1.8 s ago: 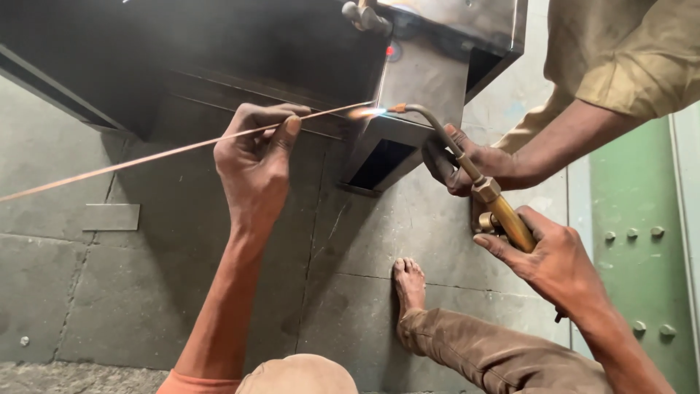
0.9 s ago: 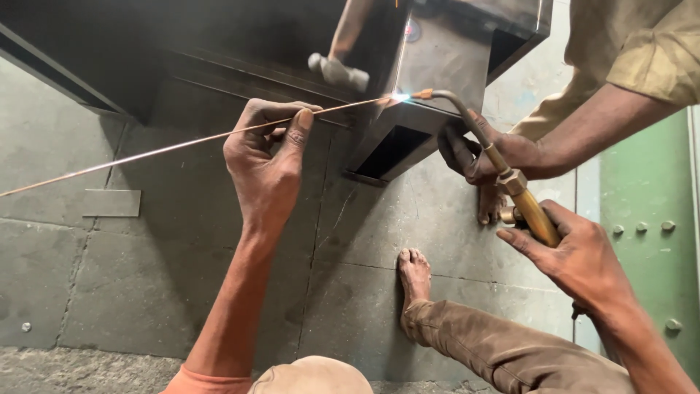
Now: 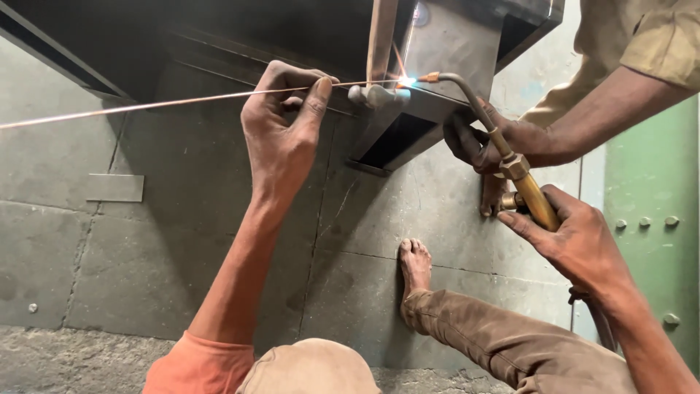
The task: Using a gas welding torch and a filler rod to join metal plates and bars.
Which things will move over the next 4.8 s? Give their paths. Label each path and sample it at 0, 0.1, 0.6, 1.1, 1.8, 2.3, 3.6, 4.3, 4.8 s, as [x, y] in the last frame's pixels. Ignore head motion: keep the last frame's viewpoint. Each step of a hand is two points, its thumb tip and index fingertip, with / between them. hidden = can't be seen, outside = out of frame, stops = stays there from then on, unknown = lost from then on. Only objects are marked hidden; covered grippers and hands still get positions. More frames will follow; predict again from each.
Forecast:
thin copper-colored filler rod: [197, 100] [196, 95] [205, 80] [212, 76] [216, 67] [220, 74] [228, 61] stops
left hand: [328, 81]/[323, 86] [328, 79]/[322, 84] [326, 76]/[323, 82] [335, 82]/[327, 86] [349, 84]/[338, 80] [351, 84]/[341, 82] [351, 81]/[337, 79] [354, 84]/[342, 77] [341, 79]/[329, 74]
right hand: [503, 219]/[537, 225] [503, 220]/[537, 227] [504, 221]/[534, 229] [506, 223]/[531, 227] [502, 222]/[527, 226] [506, 223]/[531, 226] [500, 223]/[523, 224] [501, 224]/[524, 224] [518, 222]/[535, 217]

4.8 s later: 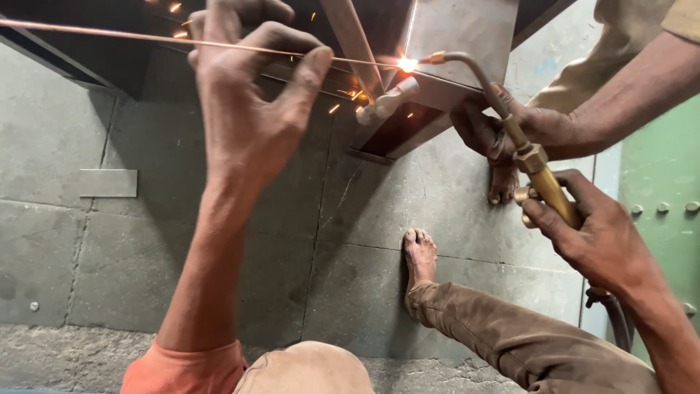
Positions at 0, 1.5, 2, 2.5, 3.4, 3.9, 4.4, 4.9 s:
thin copper-colored filler rod: [199, 43] [209, 38] [212, 40] [232, 40] [219, 42] [234, 43] stops
left hand: [331, 61]/[318, 55] [321, 55]/[310, 51] [325, 60]/[315, 54] [321, 58]/[312, 55] [317, 58]/[308, 54] stops
right hand: [529, 214]/[547, 209] [515, 222]/[534, 207] [513, 222]/[532, 212] [518, 222]/[534, 209] stops

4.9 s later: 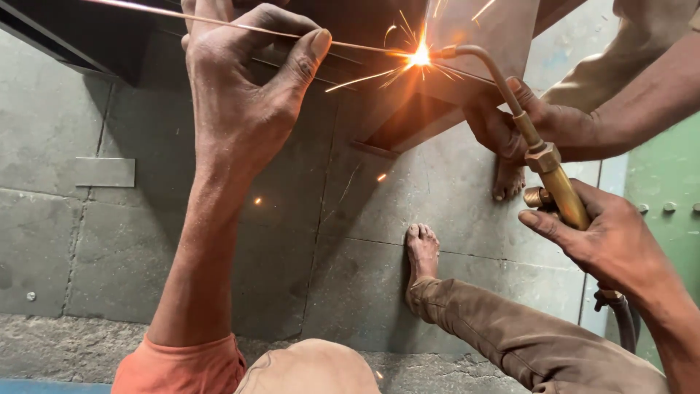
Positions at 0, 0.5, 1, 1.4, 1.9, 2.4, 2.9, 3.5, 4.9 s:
thin copper-colored filler rod: [241, 26] [246, 29] [235, 31] [235, 33] [243, 35] [245, 36] [241, 37] [244, 35] [187, 35]
left hand: [326, 37]/[317, 38] [334, 42]/[322, 42] [329, 43]/[319, 44] [325, 42]/[320, 45] [326, 42]/[318, 46] [326, 44]/[319, 48] [333, 48]/[325, 47] [329, 46]/[323, 47] [275, 18]/[275, 16]

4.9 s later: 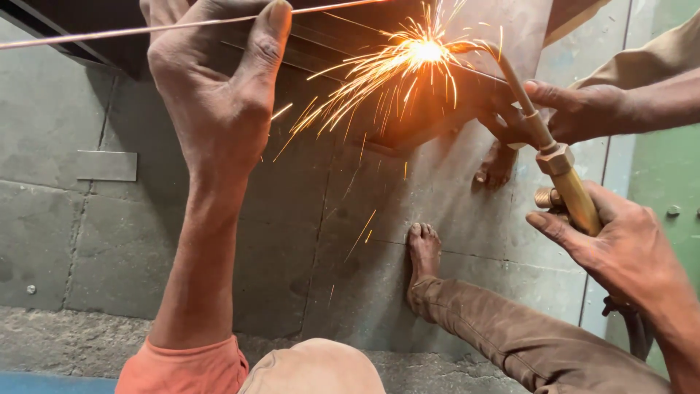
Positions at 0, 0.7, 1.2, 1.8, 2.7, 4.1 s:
brass gas welding torch: [555, 159] [557, 162] [559, 157] [496, 222] [598, 192] [571, 159]
thin copper-colored filler rod: [197, 24] [200, 27] [204, 44] [181, 240] [252, 78] [295, 40]
left hand: [288, 7]/[287, 5] [286, 15]/[285, 19] [315, 27]/[307, 34] [217, 205]/[236, 192] [342, 78]/[341, 71] [414, 55]/[403, 49]
right hand: [534, 220]/[550, 201] [536, 224]/[555, 206] [539, 218]/[555, 200] [515, 270]/[522, 243] [572, 251]/[592, 237] [550, 219]/[562, 205]

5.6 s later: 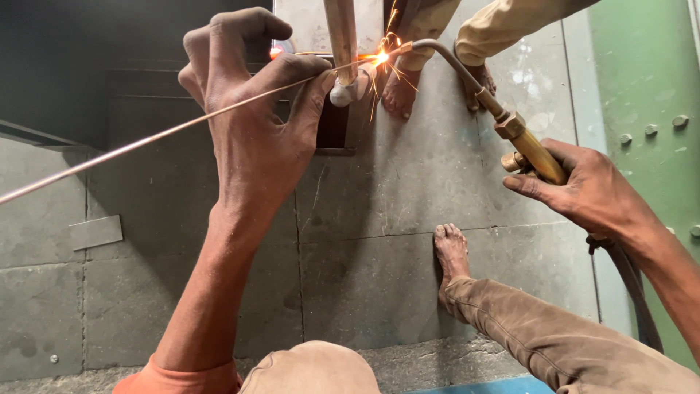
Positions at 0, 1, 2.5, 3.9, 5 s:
thin copper-colored filler rod: [188, 124] [194, 107] [204, 93] [198, 104] [201, 104]
right hand: [505, 186]/[517, 170] [505, 188]/[515, 170] [502, 190]/[514, 172] [502, 192]/[517, 174] [502, 198]/[532, 190]

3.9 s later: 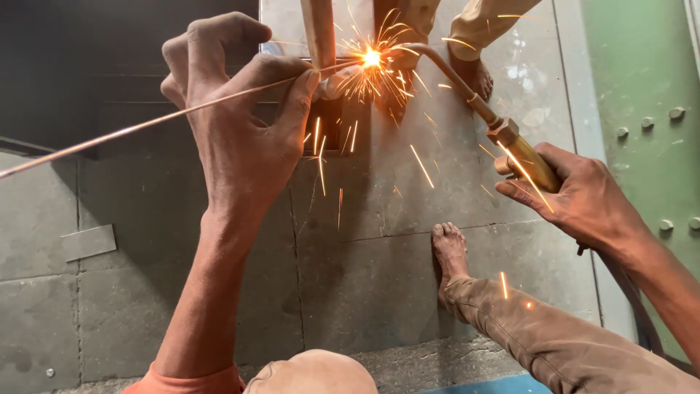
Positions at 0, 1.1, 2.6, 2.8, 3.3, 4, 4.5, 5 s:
right hand: [498, 192]/[514, 172] [499, 197]/[529, 189] [496, 195]/[525, 188] [497, 196]/[525, 187] [493, 195]/[520, 188] [490, 195]/[515, 184] stops

